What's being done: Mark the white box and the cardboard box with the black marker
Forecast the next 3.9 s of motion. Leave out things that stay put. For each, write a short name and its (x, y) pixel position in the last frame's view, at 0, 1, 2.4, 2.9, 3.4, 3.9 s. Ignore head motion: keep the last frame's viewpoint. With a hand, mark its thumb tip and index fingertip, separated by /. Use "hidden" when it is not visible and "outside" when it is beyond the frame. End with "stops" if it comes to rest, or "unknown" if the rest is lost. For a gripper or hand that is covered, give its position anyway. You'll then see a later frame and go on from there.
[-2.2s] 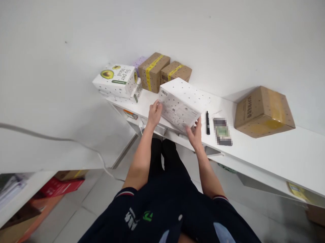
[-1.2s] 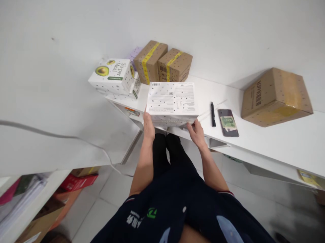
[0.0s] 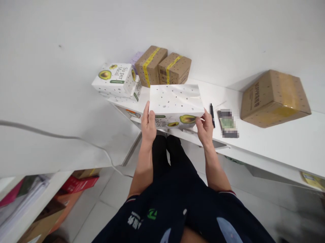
white dotted avocado-print box: (176, 106) (163, 96) stops
black marker: (212, 115) (228, 102) (177, 79) (169, 79) (190, 110) (190, 114)
left hand: (151, 111)/(149, 101) (181, 105)/(181, 101) stops
right hand: (197, 117)/(200, 106) (218, 105)/(221, 99) (186, 82)/(184, 87) (194, 81)/(190, 87) (199, 112)/(196, 105) (215, 118)/(224, 111)

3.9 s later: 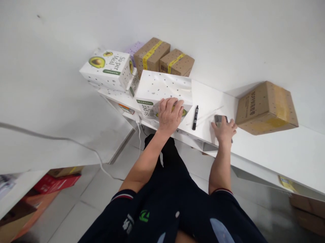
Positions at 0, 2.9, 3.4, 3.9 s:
white dotted avocado-print box: (164, 95) (156, 96) (163, 96) (163, 96)
smartphone with green-patterned back: (222, 126) (177, 113) (224, 125) (228, 135)
left hand: (182, 107)/(182, 102) (189, 124)/(180, 109) (184, 111)/(183, 102) (183, 110)/(183, 102)
right hand: (212, 123)/(221, 117) (190, 111)/(169, 106) (218, 128)/(226, 121) (217, 128)/(222, 124)

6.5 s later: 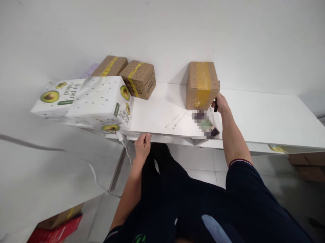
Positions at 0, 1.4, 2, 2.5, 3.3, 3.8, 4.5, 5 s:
black marker: (216, 105) (183, 119) (176, 130) (172, 136) (177, 138) (180, 142) (178, 138) (194, 129)
brown BOPP cardboard box: (202, 85) (160, 106) (155, 115) (158, 113) (157, 113) (155, 118) (159, 115) (159, 114)
right hand: (213, 90)/(212, 95) (190, 99)/(183, 108) (192, 116)/(190, 120) (191, 119)/(188, 124) (189, 124)/(188, 120) (196, 125)/(196, 117) (192, 122)/(193, 113) (210, 117)/(206, 112)

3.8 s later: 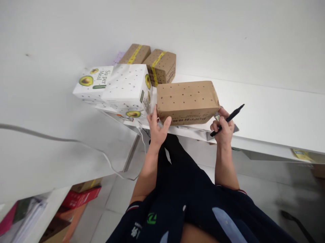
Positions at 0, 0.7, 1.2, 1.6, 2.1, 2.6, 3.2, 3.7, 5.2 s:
black marker: (227, 120) (222, 117) (229, 115) (224, 115) (232, 111) (231, 101) (200, 79) (188, 92) (187, 92)
left hand: (170, 118)/(156, 104) (172, 120)/(158, 107) (169, 119)/(153, 107) (168, 118)/(155, 105) (163, 116)/(152, 104) (174, 118)/(170, 110) (186, 118)/(185, 108) (184, 117)/(183, 111) (184, 117)/(182, 112)
right hand: (219, 116)/(218, 109) (214, 113)/(216, 105) (233, 110)/(228, 106) (225, 110)/(221, 105) (235, 104)/(226, 100) (236, 95)/(235, 85) (194, 63)/(182, 76) (170, 92)/(173, 96) (168, 93)/(173, 97)

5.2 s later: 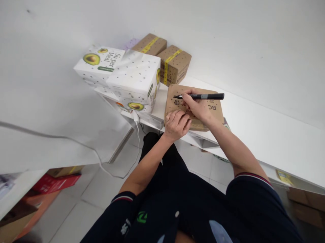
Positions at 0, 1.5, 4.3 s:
black marker: (200, 97) (209, 132) hidden
smartphone with green-patterned back: hidden (224, 131) (213, 126)
right hand: (181, 93)/(184, 98) (217, 130)/(229, 123) (225, 122)/(205, 116)

